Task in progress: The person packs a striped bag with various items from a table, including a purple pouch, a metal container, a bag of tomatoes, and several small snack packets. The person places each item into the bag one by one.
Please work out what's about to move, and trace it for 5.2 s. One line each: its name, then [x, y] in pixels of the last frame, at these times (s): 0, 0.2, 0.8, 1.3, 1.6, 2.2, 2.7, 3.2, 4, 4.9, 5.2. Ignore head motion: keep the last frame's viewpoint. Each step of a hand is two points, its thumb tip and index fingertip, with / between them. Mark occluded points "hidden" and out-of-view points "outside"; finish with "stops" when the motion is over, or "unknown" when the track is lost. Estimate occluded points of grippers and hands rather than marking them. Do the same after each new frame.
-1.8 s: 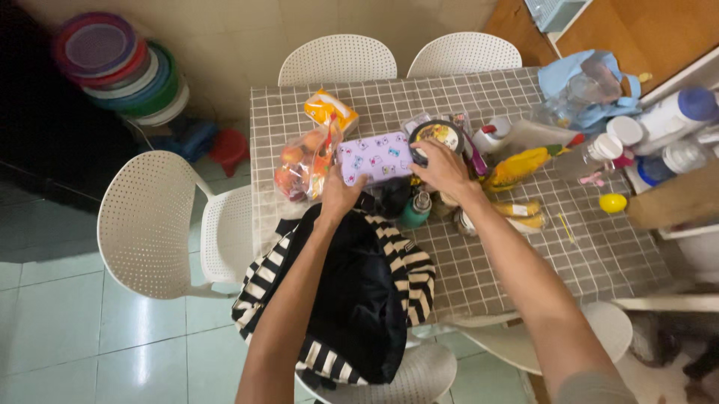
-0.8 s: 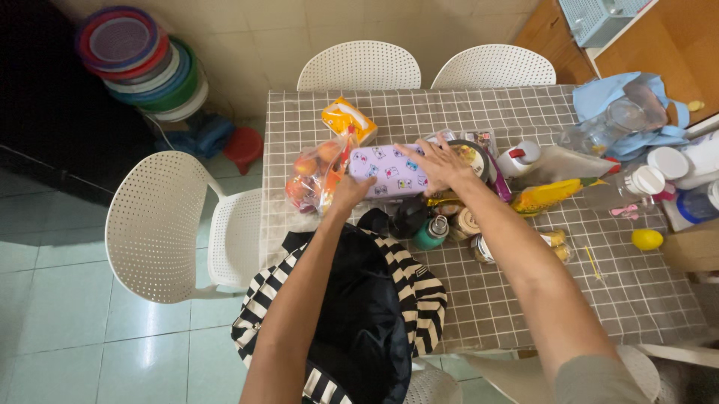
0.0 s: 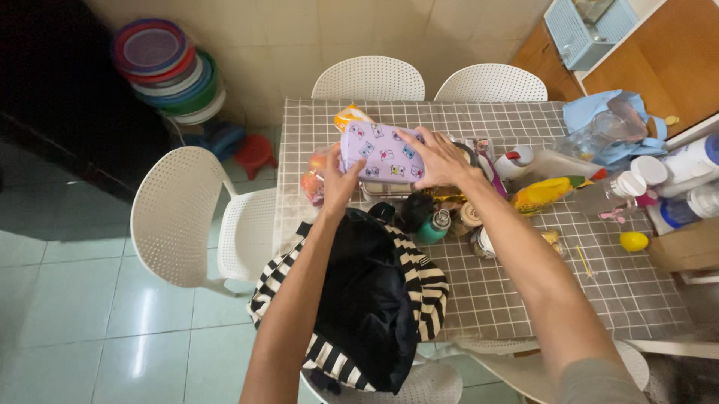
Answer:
black and white striped bag: [354, 294] [354, 294] [354, 294] [354, 294] [347, 300] [349, 308] [347, 306] [349, 302] [351, 309] [339, 307] [337, 309]
purple patterned pouch: [383, 153] [367, 163] [344, 281] [362, 298] [372, 302] [405, 302] [398, 302] [404, 291] [409, 299] [401, 288] [396, 301]
left hand: [362, 162]/[346, 146] [351, 171]/[325, 151] [342, 284]/[310, 260] [355, 299]/[331, 268] [369, 300]/[345, 273] [408, 286]/[387, 264] [390, 307]/[373, 286] [311, 313]/[287, 308] [301, 311]/[300, 277] [416, 330]/[431, 307] [414, 332]/[418, 290]
right hand: [418, 188]/[399, 131] [400, 206]/[390, 142] [348, 341]/[386, 282] [408, 304]/[431, 275] [427, 302]/[431, 282] [445, 323]/[447, 292] [423, 328]/[437, 293] [382, 337]/[375, 311] [393, 335]/[376, 315] [431, 304]/[438, 278] [421, 309]/[439, 270]

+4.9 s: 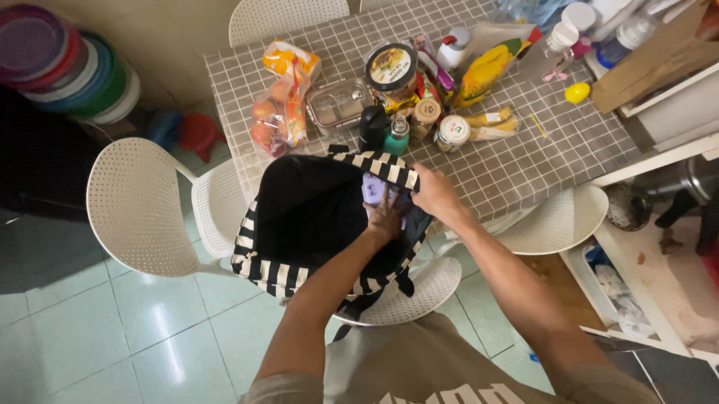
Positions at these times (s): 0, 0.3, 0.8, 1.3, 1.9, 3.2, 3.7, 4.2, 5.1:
metal lunch container with clear lid: [339, 104] [339, 104] [336, 102] [338, 103] [339, 104] [318, 159] [323, 207] [333, 212] [337, 216]
left hand: [406, 225]/[413, 201] [403, 224]/[397, 188] [337, 123]/[328, 116] [319, 93]/[315, 79] [316, 101]/[313, 100] [276, 168]/[278, 150] [312, 211]/[296, 193] [329, 214]/[300, 198] [336, 215]/[329, 205]
right hand: [411, 193]/[411, 168] [402, 198]/[409, 159] [345, 120]/[345, 109] [322, 100]/[328, 122] [326, 94]/[311, 107] [347, 169]/[338, 170] [345, 217]/[346, 206] [385, 202]/[404, 166] [409, 186]/[412, 168]

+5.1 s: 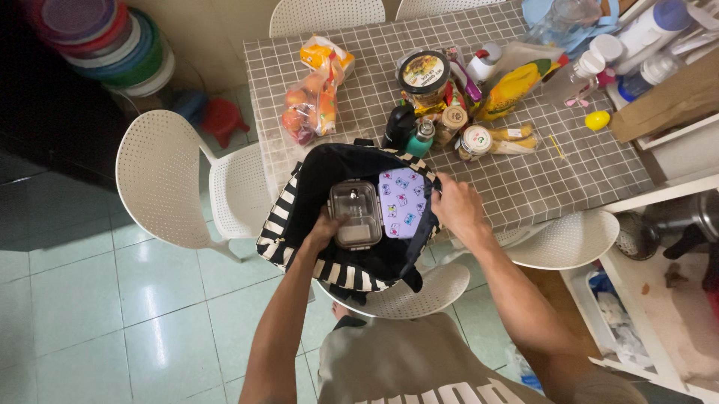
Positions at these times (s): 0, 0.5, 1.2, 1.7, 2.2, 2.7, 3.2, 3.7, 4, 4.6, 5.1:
left hand: [354, 213]/[347, 202] [356, 216]/[340, 198] [265, 228]/[262, 210] [258, 222]/[255, 208] [279, 211]/[266, 188] [328, 186]/[319, 171] [389, 210]/[384, 197] [402, 188]/[397, 178] [428, 170]/[425, 160] [346, 118]/[323, 91] [307, 102]/[298, 104]
right hand: [433, 191]/[438, 174] [438, 191]/[450, 167] [336, 224]/[332, 220] [344, 239]/[333, 215] [344, 241]/[336, 215] [352, 237]/[347, 215] [403, 202]/[401, 188] [426, 171]/[425, 161] [458, 157]/[457, 146] [414, 124]/[412, 116] [378, 133]/[378, 128]

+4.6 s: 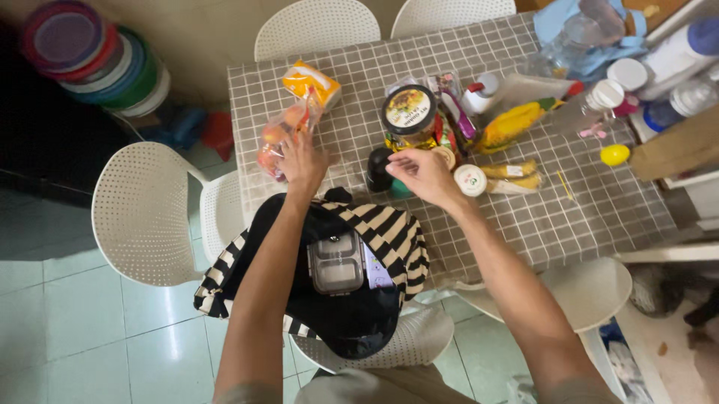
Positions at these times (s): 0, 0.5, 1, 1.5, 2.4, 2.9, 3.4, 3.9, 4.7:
black and white striped bag: [320, 273] [320, 273] [320, 273] [320, 273] [320, 273] [331, 262] [340, 255] [331, 261] [328, 254]
clear plastic bag of tomatoes: [285, 140] [284, 134] [283, 106] [288, 174] [296, 271] [291, 260] [301, 268] [290, 259] [283, 264]
left hand: [325, 153]/[301, 126] [288, 132]/[279, 134] [267, 86]/[263, 94] [248, 136]/[252, 129] [245, 245]/[245, 226] [234, 226]/[242, 231] [283, 217]/[272, 218] [271, 209]/[265, 201] [258, 270]/[206, 241]
right hand: [391, 169]/[391, 158] [356, 173]/[358, 165] [335, 137]/[342, 119] [336, 144]/[341, 97] [325, 243]/[329, 238] [307, 242]/[313, 244] [325, 246]/[331, 241] [314, 252]/[315, 251] [293, 246]/[293, 252]

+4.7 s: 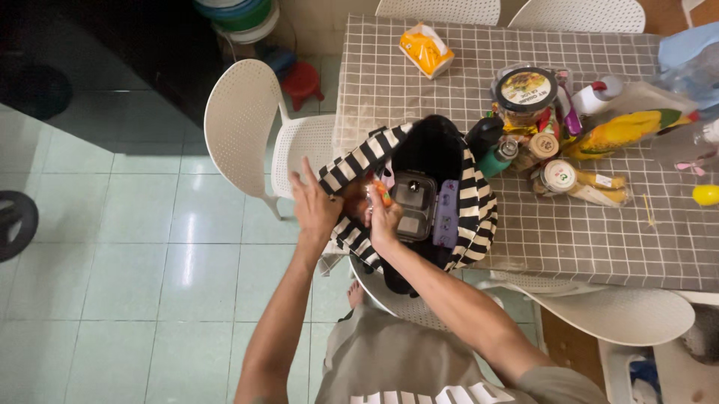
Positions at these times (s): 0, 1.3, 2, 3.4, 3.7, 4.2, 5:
left hand: [336, 200]/[303, 158] [337, 201]/[324, 167] [368, 209]/[371, 195] [402, 211]/[401, 200] [442, 227]/[441, 216] [495, 258]/[496, 248] [539, 251]/[538, 242]
right hand: [372, 189]/[368, 195] [344, 209]/[343, 203] [365, 191]/[373, 183] [405, 209]/[409, 195] [450, 219]/[453, 207] [499, 234]/[492, 227] [562, 232]/[550, 223]

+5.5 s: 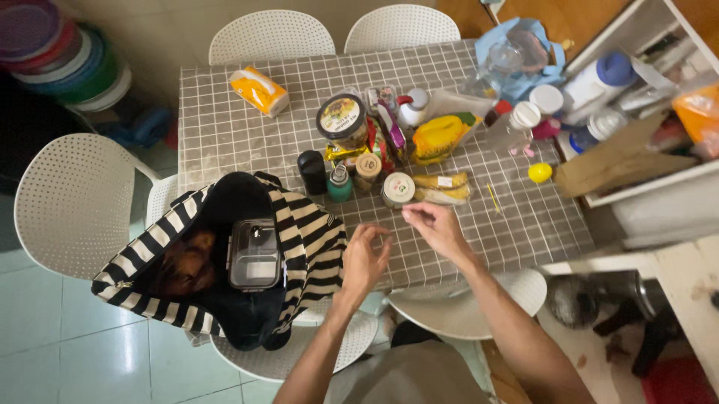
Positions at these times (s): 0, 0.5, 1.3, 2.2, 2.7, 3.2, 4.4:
jar with black labelled lid: [342, 119] [342, 119] [342, 119] [342, 119] [324, 122] [292, 139] [272, 145]
small clear plastic box with label: hidden [344, 95] [341, 111] [332, 96] [325, 102] [316, 112] [301, 173]
left hand: [388, 241]/[386, 231] [358, 134]/[353, 132] [329, 97]/[323, 117] [326, 102]/[320, 89] [313, 123]/[307, 131] [277, 149]/[273, 153] [296, 213]/[278, 195]
right hand: [407, 215]/[404, 208] [364, 107]/[364, 102] [348, 103]/[353, 101] [330, 90]/[340, 77] [324, 96]/[330, 92] [316, 101]/[322, 108] [319, 151]/[313, 160]

